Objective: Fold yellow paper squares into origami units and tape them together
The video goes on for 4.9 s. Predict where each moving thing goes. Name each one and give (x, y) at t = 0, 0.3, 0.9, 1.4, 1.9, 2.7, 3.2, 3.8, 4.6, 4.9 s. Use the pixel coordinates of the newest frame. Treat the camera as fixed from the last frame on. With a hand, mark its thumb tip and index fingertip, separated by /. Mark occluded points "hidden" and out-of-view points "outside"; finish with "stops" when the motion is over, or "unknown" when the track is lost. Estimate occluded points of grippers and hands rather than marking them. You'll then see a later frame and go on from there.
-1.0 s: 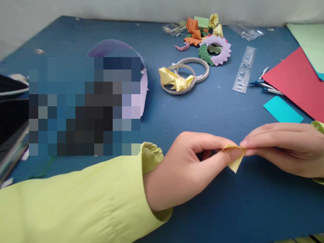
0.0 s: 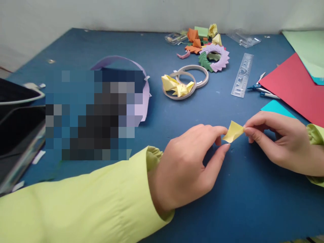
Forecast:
small yellow folded paper: (233, 132) (233, 135) (233, 141) (229, 148) (234, 151) stops
left hand: (225, 146)/(229, 138) (227, 148)/(225, 143) (224, 148)/(221, 153) (225, 152)/(219, 157) (229, 151)/(229, 152) (228, 151)/(229, 152) (230, 151)/(235, 149) (229, 150)/(233, 156) stops
right hand: (247, 130)/(246, 133) (246, 130)/(244, 133) (245, 142)/(239, 142) (244, 154)/(237, 150) (240, 156)/(236, 155) (242, 155)/(242, 155) (244, 154)/(244, 155) (241, 155)/(241, 156) (242, 154)/(242, 157) (244, 154)/(241, 157)

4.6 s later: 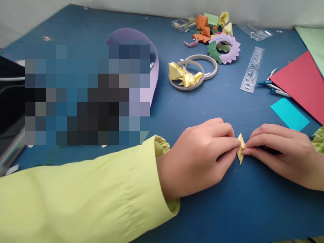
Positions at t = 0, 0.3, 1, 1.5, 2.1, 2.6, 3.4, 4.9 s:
left hand: (238, 146)/(240, 153) (237, 146)/(240, 151) (238, 145)/(240, 151) (240, 146)/(239, 150) (238, 146)/(241, 150) (236, 145)/(237, 150) (238, 142)/(239, 150) (236, 178)/(238, 171)

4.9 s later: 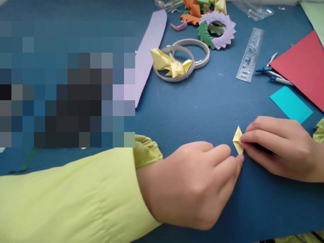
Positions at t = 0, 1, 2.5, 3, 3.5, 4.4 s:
left hand: (232, 177)/(234, 168) (231, 156)/(232, 152) (232, 149)/(228, 151) (227, 143)/(232, 136) (233, 145)/(232, 149) (232, 146)/(229, 147)
right hand: (245, 147)/(246, 148) (247, 144)/(242, 143) (247, 140)/(245, 139) (248, 152)/(250, 155) (246, 145)/(243, 147) (244, 146)/(239, 145)

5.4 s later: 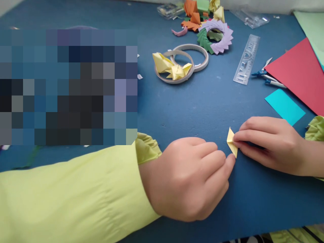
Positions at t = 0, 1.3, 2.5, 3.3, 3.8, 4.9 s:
small yellow folded paper: (232, 142) (235, 143) (235, 145) (231, 136) (231, 134) (233, 140)
left hand: (228, 174)/(232, 163) (231, 140)/(226, 146) (232, 141)/(227, 146) (220, 173)/(235, 157) (217, 165)/(242, 159) (220, 167)/(230, 164)
right hand: (238, 146)/(237, 146) (245, 146)/(241, 148) (249, 149)/(243, 146) (239, 142)/(236, 143) (238, 142)/(236, 146) (250, 171)/(249, 169)

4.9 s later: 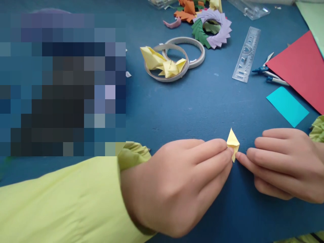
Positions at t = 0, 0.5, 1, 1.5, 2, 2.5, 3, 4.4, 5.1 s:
left hand: (220, 177)/(231, 171) (232, 145)/(227, 150) (234, 143)/(228, 151) (235, 143)/(228, 149) (226, 172)/(218, 180) (220, 154)/(224, 157) (227, 168)/(225, 168) (224, 163)/(217, 168) (230, 146)/(227, 148)
right hand: (252, 177)/(251, 174) (252, 177)/(243, 172) (254, 176)/(240, 168) (261, 183)/(244, 178) (252, 177)/(240, 169) (254, 181)/(240, 167) (255, 179)/(239, 167) (240, 151)/(230, 148) (241, 147)/(238, 146)

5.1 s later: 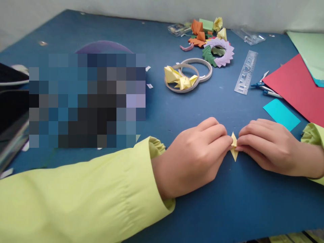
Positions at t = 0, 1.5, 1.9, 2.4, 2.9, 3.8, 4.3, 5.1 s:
small yellow folded paper: (234, 146) (248, 163) (246, 164) (242, 156) (240, 152) (240, 153) (243, 149) (243, 145)
left hand: (231, 146)/(229, 149) (239, 159)/(244, 169) (241, 165)/(251, 183) (235, 159)/(239, 170) (237, 161)/(235, 169) (239, 162)/(232, 175) (236, 159)/(232, 174) (233, 151)/(230, 171)
right hand: (241, 148)/(239, 147) (261, 169)/(247, 172) (256, 166)/(252, 180) (249, 167)/(243, 163) (246, 153)/(244, 153) (244, 155)/(244, 154) (243, 155)/(244, 153) (243, 151)/(244, 152)

